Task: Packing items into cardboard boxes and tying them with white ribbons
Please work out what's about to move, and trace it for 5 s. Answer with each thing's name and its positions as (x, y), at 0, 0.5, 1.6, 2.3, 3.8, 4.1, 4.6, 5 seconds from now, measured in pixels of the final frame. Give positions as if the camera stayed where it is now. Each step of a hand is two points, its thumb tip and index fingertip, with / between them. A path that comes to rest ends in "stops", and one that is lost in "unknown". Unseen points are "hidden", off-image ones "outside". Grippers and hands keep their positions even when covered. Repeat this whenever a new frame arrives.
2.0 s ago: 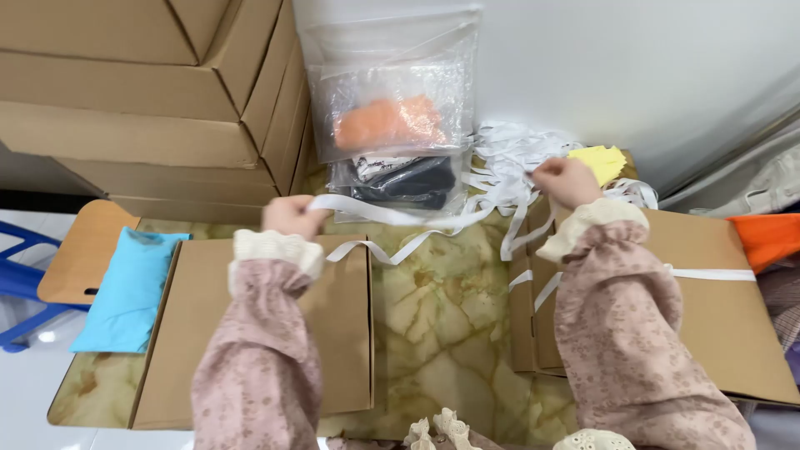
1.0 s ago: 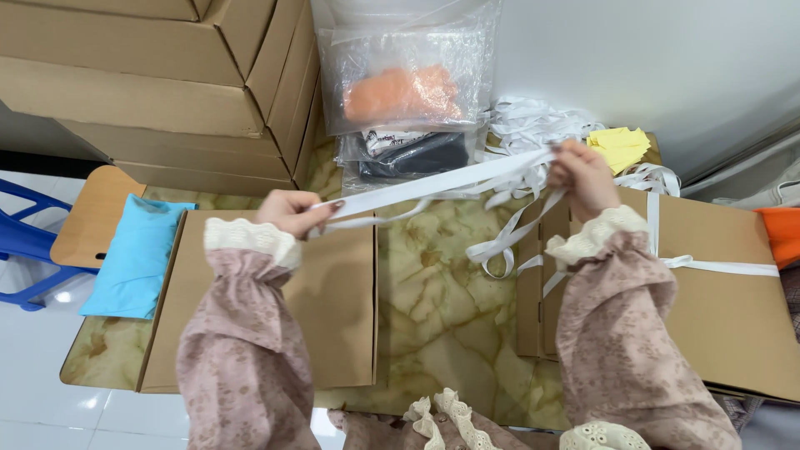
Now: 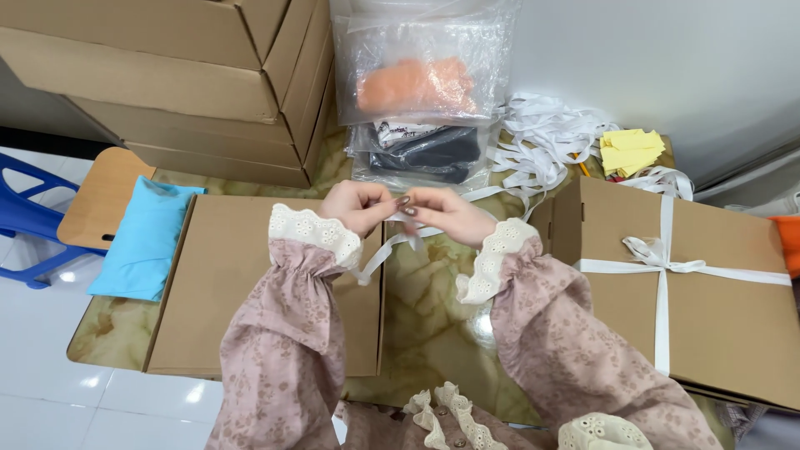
flat brown cardboard box: (272, 285) (272, 285) (272, 285) (272, 285) (272, 285) (272, 285) (257, 284) (245, 285)
long white ribbon: (402, 219) (447, 164) (356, 240) (422, 203) (365, 267) (350, 276) (418, 230) (422, 230)
left hand: (399, 206)/(393, 217) (299, 195)/(288, 225) (342, 232)/(334, 245) (310, 229)/(306, 250) (348, 281)/(346, 292) (340, 287)/(340, 295) (207, 251)/(176, 237) (183, 246)/(163, 243)
right hand: (407, 211)/(394, 214) (616, 115)/(629, 150) (364, 237)/(363, 249) (542, 169)/(550, 185) (384, 265)/(386, 268) (357, 279)/(355, 279) (354, 221)/(356, 221) (360, 217)/(363, 219)

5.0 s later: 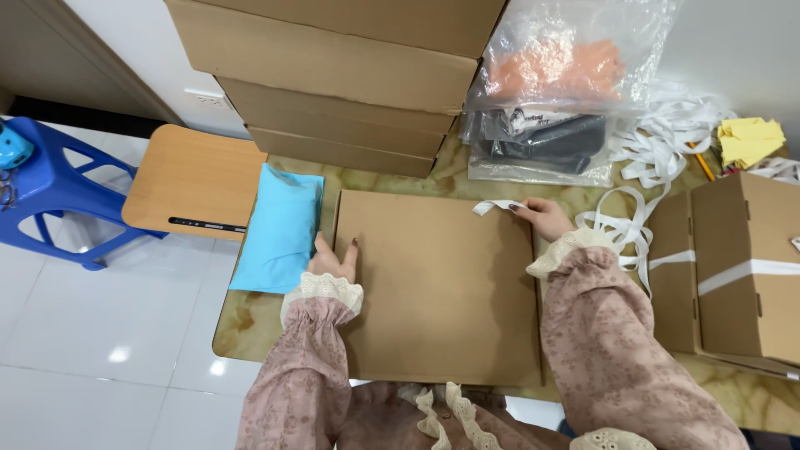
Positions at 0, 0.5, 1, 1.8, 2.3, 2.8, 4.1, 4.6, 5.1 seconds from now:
flat brown cardboard box: (438, 286) (478, 331) stops
long white ribbon: (594, 228) (611, 220) (606, 219) (605, 222) (444, 212) (448, 211) (450, 213) (462, 209) (436, 194)
left hand: (353, 242)/(320, 237) (384, 255)/(362, 252) (434, 199)/(435, 191) (433, 220)/(432, 201) (356, 214)/(357, 210) (434, 222)/(434, 222) (412, 228)/(412, 196) (431, 215)/(429, 219) (319, 189)/(315, 195)
right hand: (514, 211)/(515, 213) (558, 226)/(559, 228) (451, 202)/(452, 207) (445, 213)/(447, 218) (484, 210)/(482, 215) (461, 210)/(461, 216) (480, 214)/(477, 219) (491, 215)/(488, 219) (557, 208)/(553, 210)

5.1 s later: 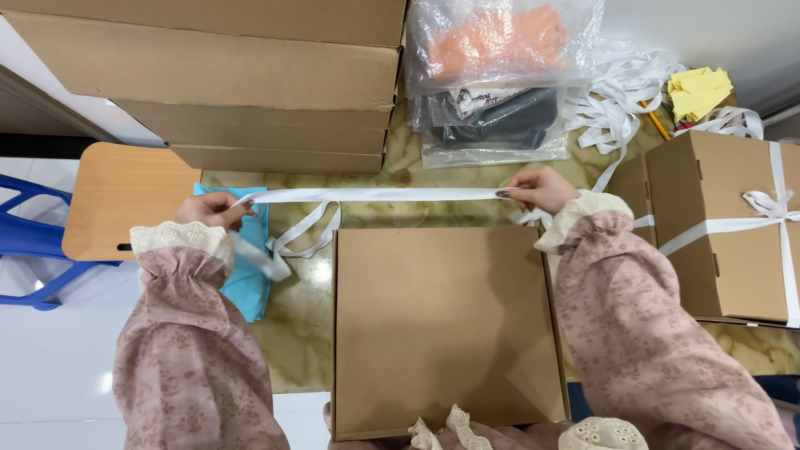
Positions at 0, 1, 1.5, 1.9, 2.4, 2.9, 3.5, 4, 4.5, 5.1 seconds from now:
flat brown cardboard box: (444, 328) (444, 328) (441, 327) (440, 330) (484, 297) (500, 217) (491, 236) stops
long white ribbon: (381, 195) (416, 209) (336, 213) (336, 213) (336, 213) (336, 213) (336, 213) (353, 210) (357, 204) (367, 201)
left hand: (252, 208)/(249, 216) (271, 226)/(239, 201) (345, 299)/(327, 300) (361, 326)/(346, 317) (403, 291)/(365, 274) (423, 207)/(394, 207) (366, 204)/(361, 223) (304, 208)/(295, 207) (310, 188)/(304, 193) (339, 165)/(339, 171)
right hand: (508, 194)/(504, 197) (539, 198)/(543, 187) (539, 290)/(545, 279) (540, 317)/(537, 303) (572, 285)/(587, 271) (578, 197)/(588, 188) (572, 207)/(581, 198) (595, 211)/(597, 203) (604, 220)/(606, 216) (586, 207)/(588, 209)

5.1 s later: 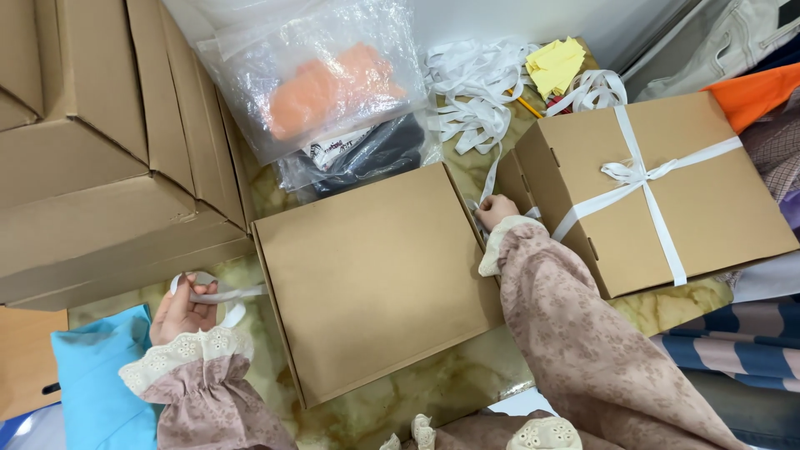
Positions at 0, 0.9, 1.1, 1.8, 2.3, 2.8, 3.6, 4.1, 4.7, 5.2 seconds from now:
long white ribbon: (235, 295) (223, 340) (204, 365) (140, 408) (138, 327) (254, 254) (340, 264) (323, 266) (351, 272) (349, 288)
left hand: (184, 274)/(190, 278) (155, 297)/(174, 297) (133, 314)/(160, 312) (45, 371)/(73, 356) (29, 438)/(40, 428) (169, 314)/(202, 280) (320, 260)/(318, 238) (300, 265)/(300, 260) (290, 308)/(284, 305) (311, 377)/(308, 375)
right hand: (477, 213)/(480, 214) (559, 163)/(551, 160) (564, 167)/(548, 164) (290, 278)/(238, 233) (166, 378)/(153, 356) (275, 307)/(276, 315) (458, 47)/(467, 81) outside (347, 282)/(345, 299) (323, 305)/(321, 308)

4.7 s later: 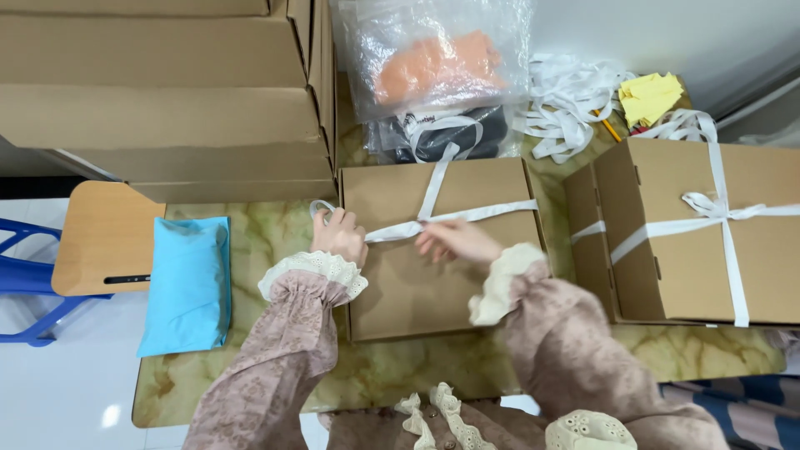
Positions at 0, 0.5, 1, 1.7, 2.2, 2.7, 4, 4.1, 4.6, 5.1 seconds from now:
long white ribbon: (425, 224) (419, 237) (430, 264) (453, 277) (456, 273) (466, 274) (460, 265) (459, 264) (474, 267) (476, 252)
left hand: (360, 244)/(356, 240) (364, 308)/(361, 306) (375, 365)/(369, 366) (473, 438)/(461, 431) (442, 338)/(442, 330) (463, 293)/(460, 309) (457, 286)/(452, 284) (457, 286)/(452, 284) (461, 262)/(455, 273) (479, 215)/(462, 222)
right hand: (426, 226)/(416, 243) (394, 245)/(390, 249) (414, 270)/(413, 273) (451, 286)/(445, 286) (458, 295)/(455, 300) (469, 305)/(458, 316) (518, 370)/(499, 368) (510, 348)/(493, 331) (470, 317)/(463, 317) (467, 310)/(458, 312)

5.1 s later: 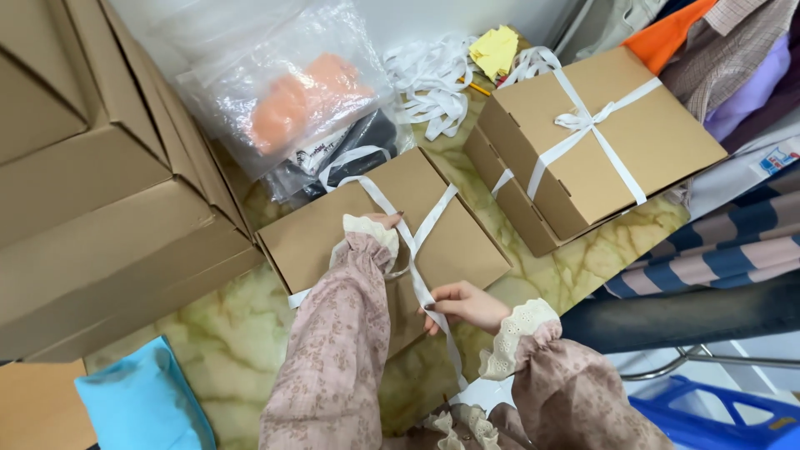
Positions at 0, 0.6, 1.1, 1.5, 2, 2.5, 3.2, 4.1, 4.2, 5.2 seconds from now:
flat brown cardboard box: (385, 254) (385, 254) (385, 254) (385, 254) (385, 254) (438, 295) (452, 303) (452, 301) (453, 301) (452, 287)
long white ribbon: (412, 250) (395, 239) (376, 239) (377, 241) (383, 250) (425, 287) (434, 293) (438, 295) (439, 295) (433, 285)
left hand: (400, 216)/(391, 228) (363, 186)/(360, 193) (320, 173)/(324, 176) (322, 175)/(323, 183) (331, 189)/(331, 191) (354, 240)/(351, 239) (371, 246)/(360, 251) (377, 253)/(357, 239) (380, 253)/(363, 242) (385, 231)/(373, 250)
right hand: (427, 308)/(421, 314) (454, 322)/(449, 334) (469, 338)/(468, 353) (473, 337)/(474, 352) (474, 316)/(468, 324) (519, 322)/(515, 321) (543, 327)/(544, 333) (549, 311)/(548, 311) (538, 305)/(535, 315) (511, 277)/(518, 289)

